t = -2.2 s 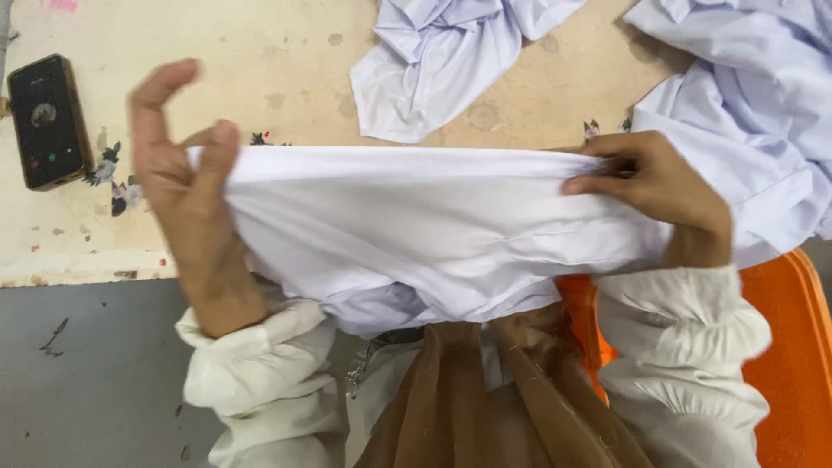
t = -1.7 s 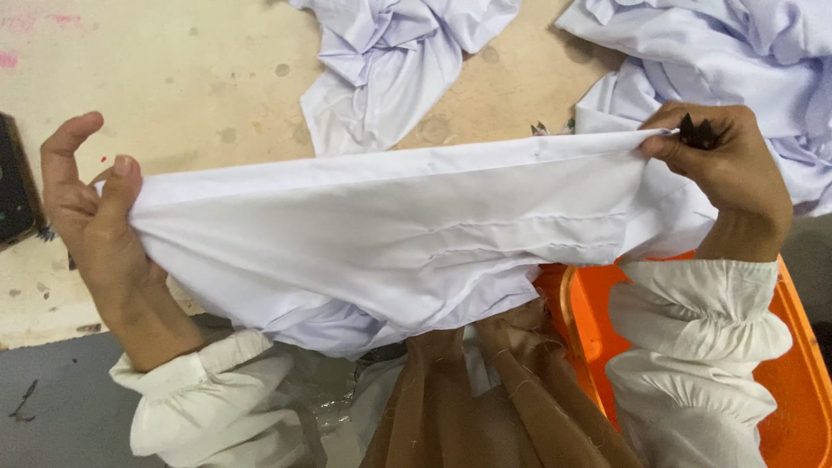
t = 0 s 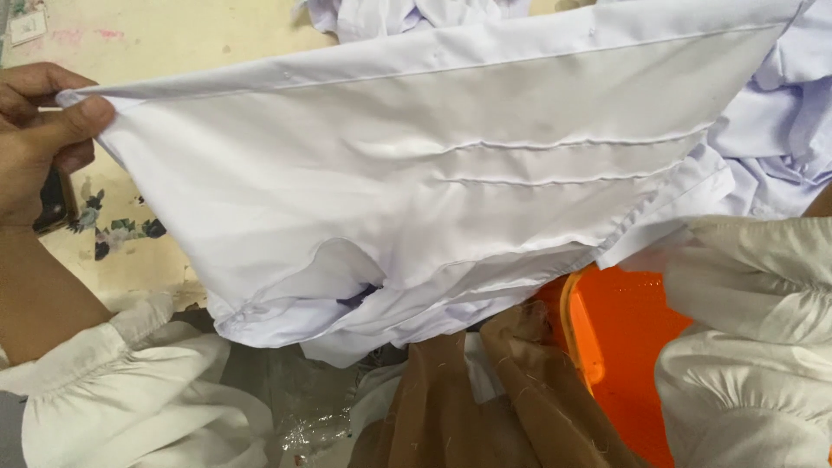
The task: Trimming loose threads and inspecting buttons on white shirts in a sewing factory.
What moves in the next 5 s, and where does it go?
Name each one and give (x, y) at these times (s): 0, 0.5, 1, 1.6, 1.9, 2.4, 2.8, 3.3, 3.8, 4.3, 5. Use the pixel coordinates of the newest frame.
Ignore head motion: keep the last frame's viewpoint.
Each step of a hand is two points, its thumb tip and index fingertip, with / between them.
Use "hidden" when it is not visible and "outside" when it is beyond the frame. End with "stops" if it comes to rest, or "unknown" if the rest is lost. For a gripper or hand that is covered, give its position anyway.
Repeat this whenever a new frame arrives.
white button-up shirt: (416, 182) (351, 146) (249, 89) (319, 55) (351, 76) (385, 153) (395, 165) (394, 167) (395, 168) (396, 173) (401, 175)
black thread snips: hidden hidden hidden (513, 11) (595, 24) (636, 261) (641, 285) (588, 258) (585, 264) (607, 262) (589, 264)

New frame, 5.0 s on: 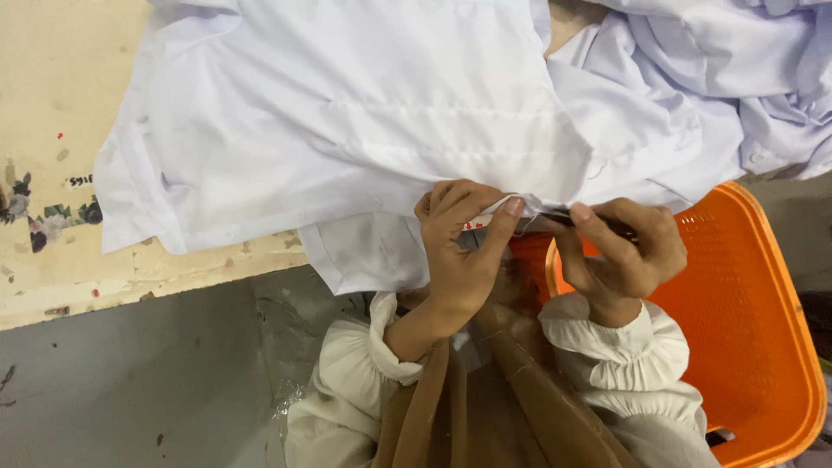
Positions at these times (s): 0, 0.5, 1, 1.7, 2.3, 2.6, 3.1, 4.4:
white button-up shirt: (351, 124) (348, 123) (339, 151) (333, 161) (343, 162) (345, 166) (349, 166) (353, 160)
black thread snips: (572, 217) (607, 230) (574, 214) (491, 228) (508, 223) (432, 233) (426, 238) (374, 250)
left hand: (518, 200)/(518, 213) (536, 215)/(535, 213) (430, 226)/(430, 275) (450, 244)/(426, 283) (365, 234)/(371, 218) (378, 250)/(385, 227) (383, 250)/(396, 237) (320, 259)/(322, 233)
right hand: (567, 205)/(583, 207) (564, 223)/(580, 209) (554, 225)/(568, 199) (474, 229)/(479, 222) (483, 230)/(491, 205) (423, 239)/(429, 220) (410, 245)/(408, 242) (368, 260)/(374, 249)

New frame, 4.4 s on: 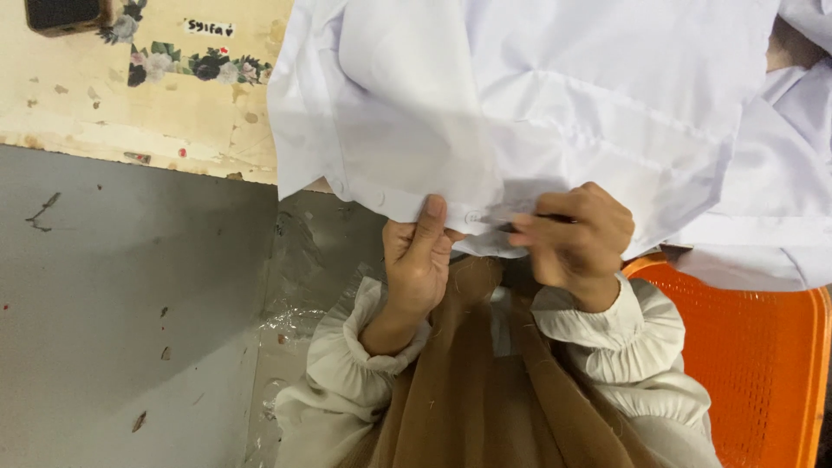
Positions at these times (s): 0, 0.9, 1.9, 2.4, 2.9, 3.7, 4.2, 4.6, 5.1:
white button-up shirt: (514, 117) (547, 115) (549, 119) (522, 118) (502, 149) (489, 129) (498, 121) (494, 120) (491, 122)
black thread snips: (517, 221) (545, 208) (552, 234) (626, 252) (649, 231) (594, 219) (552, 198) (543, 195) (533, 209)
left hand: (433, 207)/(443, 181) (469, 219)/(482, 204) (453, 226)/(447, 224) (285, 185)/(314, 203) (253, 215)/(255, 192) (512, 190)/(509, 192) (516, 199)/(515, 197) (512, 198)/(511, 199) (508, 195)/(506, 198)
right hand: (509, 230)/(514, 220) (523, 207)/(521, 200) (521, 231)/(513, 219) (604, 231)/(604, 239) (652, 225)/(642, 177) (575, 206)/(588, 186) (539, 192)/(537, 186) (543, 195)/(542, 191) (526, 208)/(527, 205)

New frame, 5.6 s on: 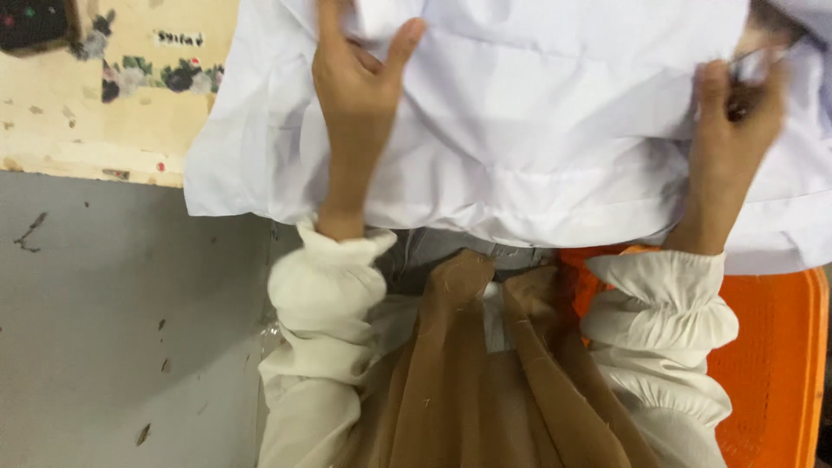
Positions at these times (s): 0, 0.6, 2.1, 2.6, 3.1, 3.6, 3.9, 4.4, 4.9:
white button-up shirt: (481, 117) (483, 138) (506, 149) (530, 130) (621, 118) (576, 82) (624, 79) (559, 84) (497, 62)
black thread snips: (738, 97) (710, 291) (768, 295) (805, 303) outside outside outside (716, 127) (629, 90)
left hand: (405, 26)/(356, 17) (302, 277)/(305, 279) (423, 85)/(412, 85) (375, 47)/(369, 81) outside (698, 275)/(682, 176) (600, 153)/(594, 148) (531, 237)/(513, 181) (414, 32)/outside
right hand: (698, 66)/(718, 62) (687, 266)/(697, 285) (733, 260)/(744, 257) (775, 265)/(786, 262) (829, 203)/outside outside outside (645, 111)/(657, 74) (592, 92)/(588, 55)

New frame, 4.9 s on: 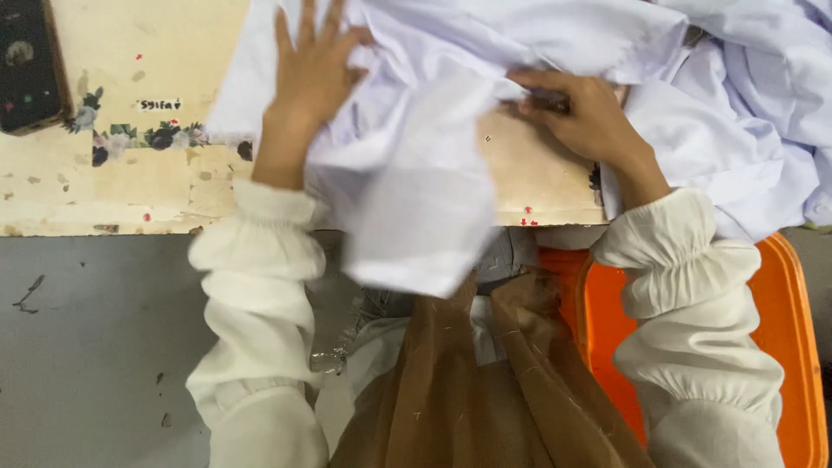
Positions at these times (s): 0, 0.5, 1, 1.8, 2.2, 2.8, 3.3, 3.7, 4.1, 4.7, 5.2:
white button-up shirt: (435, 91) (403, 85) (407, 102) (421, 97) (423, 93) (428, 96) stops
black thread snips: (549, 100) (549, 102) (549, 187) (567, 207) (586, 211) (534, 227) (567, 235) (601, 275) (527, 226) (629, 234) hidden
left hand: (363, 74)/(369, 45) (395, 257)/(387, 250) (372, 234)/(389, 247) (493, 242)/(460, 188) (497, 219)/(490, 213) (495, 240)/(481, 234) (504, 247)/(491, 239) (492, 238)/(478, 234) (505, 244)/(492, 240) (489, 253)/(499, 224) (485, 241)/(461, 193)
right hand: (519, 106)/(509, 75) (517, 99)/(509, 60) (492, 200)/(497, 181) (507, 198)/(509, 188) (522, 199)/(522, 197) (535, 236)/(547, 213) (538, 253)/(554, 217) (592, 296)/(588, 259) (534, 223)/(547, 223) (573, 234)/(570, 243) (587, 232)/(593, 247)

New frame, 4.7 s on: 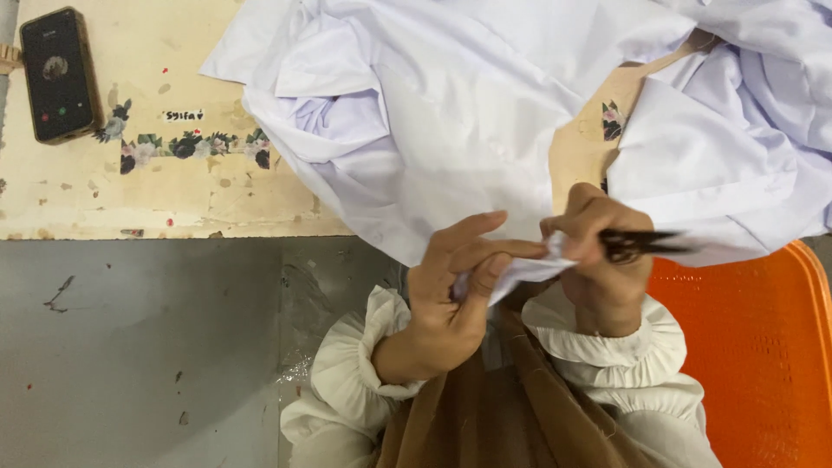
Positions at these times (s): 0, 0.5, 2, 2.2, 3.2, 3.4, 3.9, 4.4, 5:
white button-up shirt: (435, 110) (440, 110) (438, 117) (440, 119) (443, 117) (446, 115) (431, 132) stops
black thread snips: (634, 243) hidden (662, 261) (551, 253) (592, 261) (578, 248) (625, 294) (562, 308) (583, 258)
left hand: (494, 260)/(504, 233) (491, 248)/(468, 202) (482, 257)/(454, 218) (485, 260)/(428, 201) (489, 265)/(460, 227) (497, 273)/(483, 243) (402, 263)/(395, 284) (422, 233)/(454, 256) (494, 288)/(452, 235)
right hand: (578, 243)/(576, 251) (593, 241)/(599, 255) (606, 247)/(613, 227) (528, 261)/(555, 243) (582, 266)/(578, 262) (537, 269)/(537, 225) (609, 233)/(604, 253) (542, 261)/(550, 263) (524, 316)/(535, 298)

